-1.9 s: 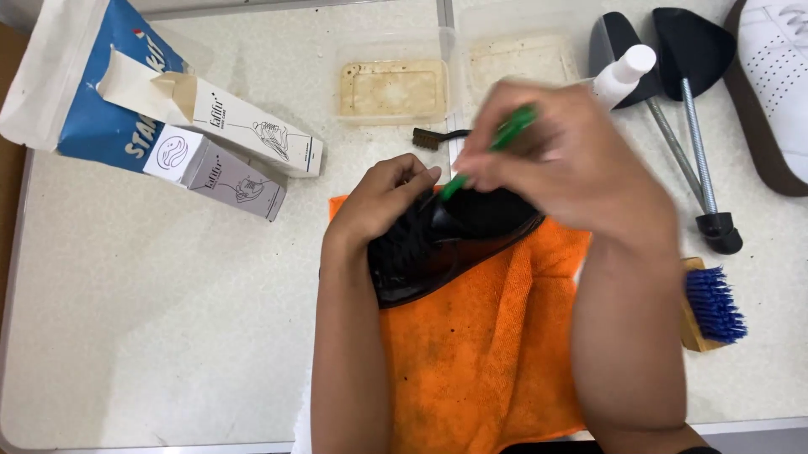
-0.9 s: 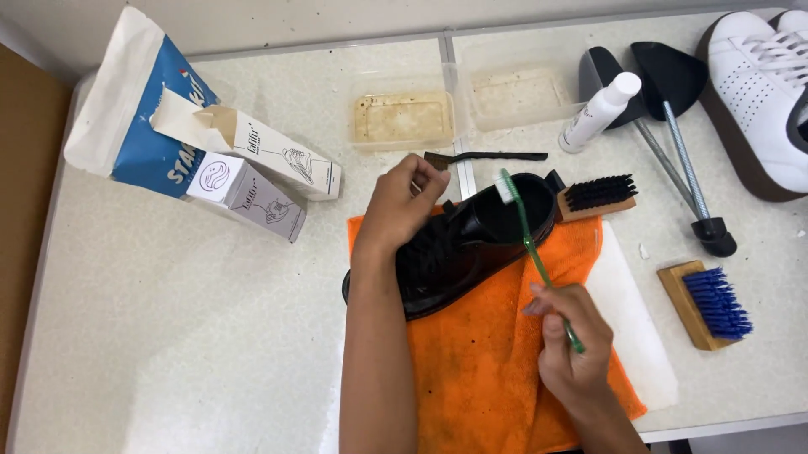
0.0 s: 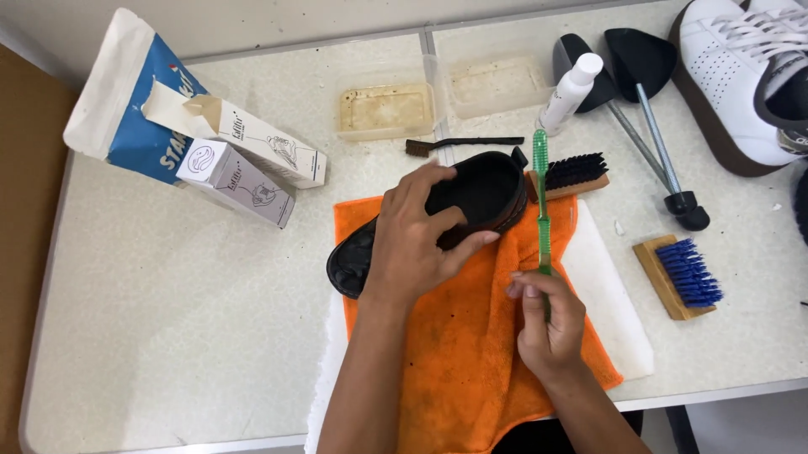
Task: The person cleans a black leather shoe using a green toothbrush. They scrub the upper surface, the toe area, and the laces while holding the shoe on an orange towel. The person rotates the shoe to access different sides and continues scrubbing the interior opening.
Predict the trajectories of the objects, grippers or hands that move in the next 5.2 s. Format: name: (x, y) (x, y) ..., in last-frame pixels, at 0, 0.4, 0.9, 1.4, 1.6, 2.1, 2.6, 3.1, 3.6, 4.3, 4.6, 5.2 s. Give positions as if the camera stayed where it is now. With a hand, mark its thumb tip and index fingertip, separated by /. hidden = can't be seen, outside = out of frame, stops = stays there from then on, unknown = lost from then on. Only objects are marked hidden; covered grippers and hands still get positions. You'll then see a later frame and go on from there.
black leather lace-up shoe: (432, 224) (459, 220) (456, 241) (454, 244) (446, 243) (429, 241) (426, 241) (423, 239) (419, 229) (392, 230) (392, 246) (400, 257)
green toothbrush: (544, 227) (585, 226) (605, 222) (611, 222) (612, 221) (603, 207) (575, 107) (463, 84) (446, 104) (448, 133) (427, 124) (423, 147)
left hand: (494, 232)/(461, 228) (451, 180)/(422, 221) (465, 214)/(445, 233) (427, 245)/(436, 213) (413, 221)/(433, 199) (420, 226)/(424, 192) (358, 133)/(358, 142) (370, 135)/(374, 129) (377, 140)/(388, 127) (352, 155)/(397, 126) (343, 161)/(388, 137) (355, 145)/(395, 134)
right hand: (532, 286)/(516, 278) (562, 290)/(564, 278) (577, 278)/(574, 269) (579, 282)/(578, 279) (577, 285)/(579, 280) (577, 284)/(568, 259) (609, 95)/(623, 83) (481, 31)/(485, 37) (438, 74)/(452, 56) (447, 102)/(447, 74) (422, 101)/(429, 76) (412, 127)/(425, 98)

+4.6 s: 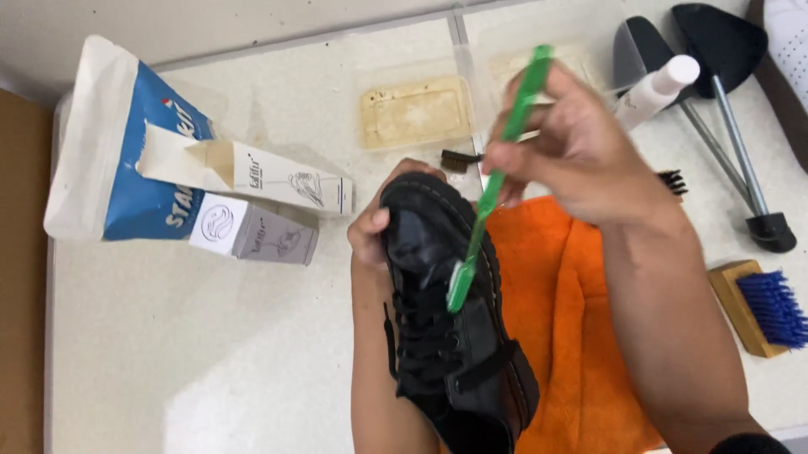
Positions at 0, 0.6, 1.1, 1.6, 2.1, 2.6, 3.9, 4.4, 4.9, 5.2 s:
black leather lace-up shoe: (452, 315) (448, 307) (465, 302) (472, 300) (472, 301) (479, 302) (465, 301) (471, 297) (478, 297) (480, 298)
green toothbrush: (497, 179) (490, 204) (496, 226) (485, 220) (493, 206) (490, 244) (481, 181) (493, 194) (519, 178) (523, 171)
left hand: (387, 217)/(433, 175) (391, 183)/(435, 162) (416, 172)/(449, 163) (432, 174)/(462, 171) (432, 175)/(460, 166) (439, 171)/(455, 180) (415, 172)/(450, 159) (428, 166)/(456, 156) (445, 169)/(462, 164) (446, 170)/(459, 165)
right hand: (493, 151)/(499, 117) (478, 182)/(494, 143) (484, 216)/(481, 134) (473, 207)/(467, 141) (480, 189)/(489, 100) (480, 235)/(463, 141) (479, 137)/(470, 111) (503, 145)/(496, 180) (544, 133)/(519, 174) (550, 132)/(532, 176)

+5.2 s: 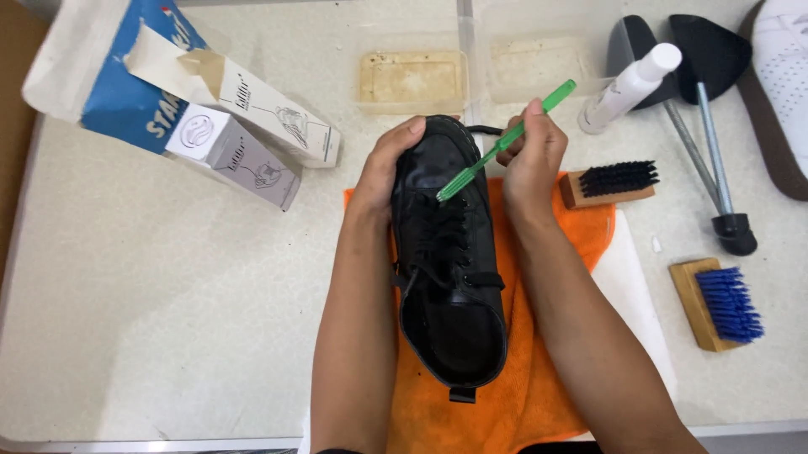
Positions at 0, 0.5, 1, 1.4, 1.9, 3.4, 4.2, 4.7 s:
green toothbrush: (506, 140) (499, 155) (509, 149) (510, 163) (506, 157) (539, 176) (511, 203) (513, 204)
left hand: (431, 118)/(445, 120) (431, 116)/(446, 118) (425, 124)/(446, 115) (423, 123)/(446, 111) (424, 124)/(446, 113) (420, 127)/(442, 114) (417, 125)/(443, 112) (413, 122)/(437, 111)
right hand: (536, 103)/(515, 147) (528, 116)/(504, 154) (531, 111)/(524, 158) (522, 121)/(528, 161) (517, 116)/(518, 159) (564, 144)/(552, 180) (512, 166)/(525, 199) (520, 168)/(526, 200)

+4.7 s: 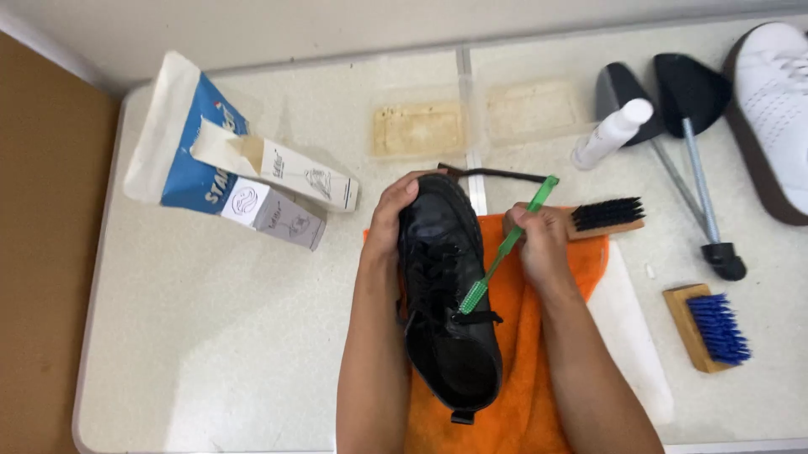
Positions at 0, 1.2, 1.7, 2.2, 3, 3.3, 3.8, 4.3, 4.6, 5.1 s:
black leather lace-up shoe: (448, 291) (471, 332) (476, 332) (475, 331) (477, 333) (477, 332) (475, 333) (470, 336) (472, 335) (478, 337)
green toothbrush: (510, 243) (523, 270) (525, 267) (541, 267) (560, 268) (564, 265) (555, 267) (536, 267) (538, 269) (547, 268)
left hand: (418, 181)/(439, 167) (427, 260)/(429, 227) (438, 267)/(434, 224) (437, 265)/(432, 222) (438, 267)/(433, 223) (438, 267)/(433, 224) (438, 267)/(433, 224) (431, 269)/(427, 229) (431, 267)/(430, 228) (442, 264)/(439, 225)
right hand: (514, 212)/(521, 240) (543, 240)/(555, 240) (540, 242)/(556, 238) (560, 243)/(577, 242) (580, 243)/(601, 243) (586, 239)/(607, 238) (579, 239)/(597, 238) (556, 238)/(576, 236) (561, 243)/(578, 240) (567, 241)/(586, 241)

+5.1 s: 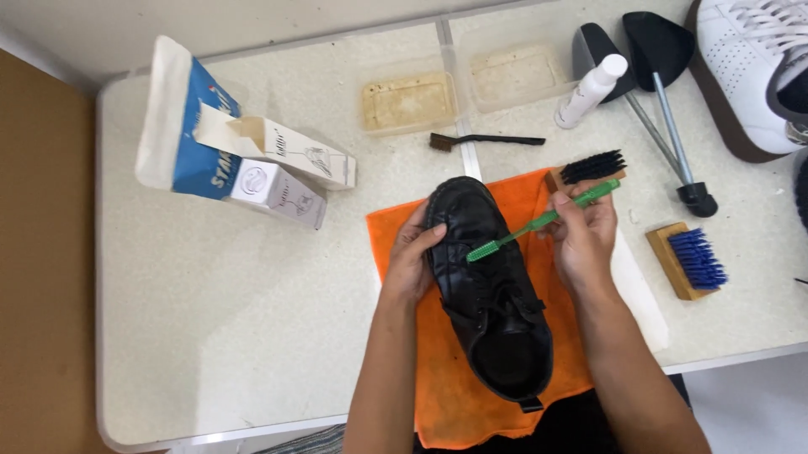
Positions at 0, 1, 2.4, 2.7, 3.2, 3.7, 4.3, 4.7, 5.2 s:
black leather lace-up shoe: (486, 290) (487, 290) (486, 294) (484, 293) (482, 297) (493, 298) (480, 278) stops
green toothbrush: (543, 221) (507, 202) (535, 244) (536, 246) (569, 189) (567, 102) (489, 201) (476, 203) (482, 152)
left hand: (447, 227)/(439, 191) (440, 229)/(432, 190) (426, 212)/(437, 195) (423, 213)/(433, 196) (418, 215)/(440, 208) (447, 207)/(498, 156) (430, 157)/(466, 165) stops
right hand: (560, 193)/(577, 192) (507, 176)/(521, 164) (545, 228)/(563, 217) (545, 231)/(564, 219) (571, 160)/(601, 136) (580, 52)/outside (472, 183)/(472, 128) (455, 188)/(453, 131) (467, 138)/(488, 66)

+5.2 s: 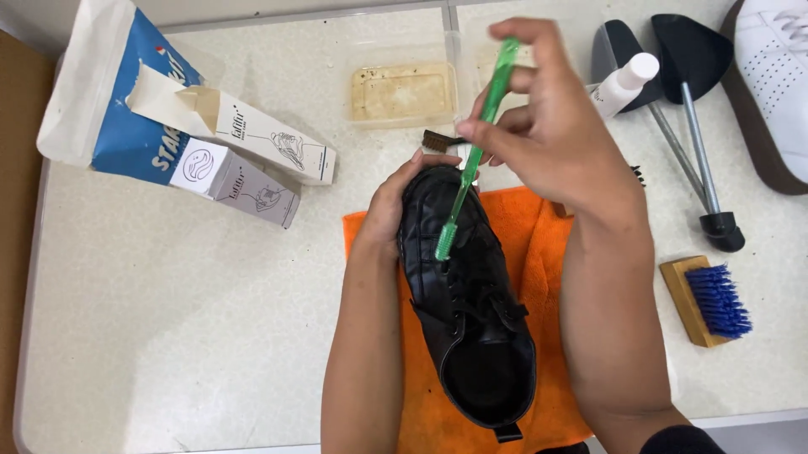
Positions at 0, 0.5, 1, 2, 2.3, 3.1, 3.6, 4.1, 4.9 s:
green toothbrush: (477, 149) (512, 133) (504, 139) (469, 192) (473, 173) (503, 159) (492, 157) (481, 167) (484, 174)
right hand: (459, 129)/(493, 37) (506, 100)/outside (494, 113)/(542, 1) (451, 175)/(458, 80) (454, 150)/(475, 69) (491, 135)/(515, 67) (483, 141)/(505, 34) (472, 155)/(496, 29) (471, 158)/(474, 54)

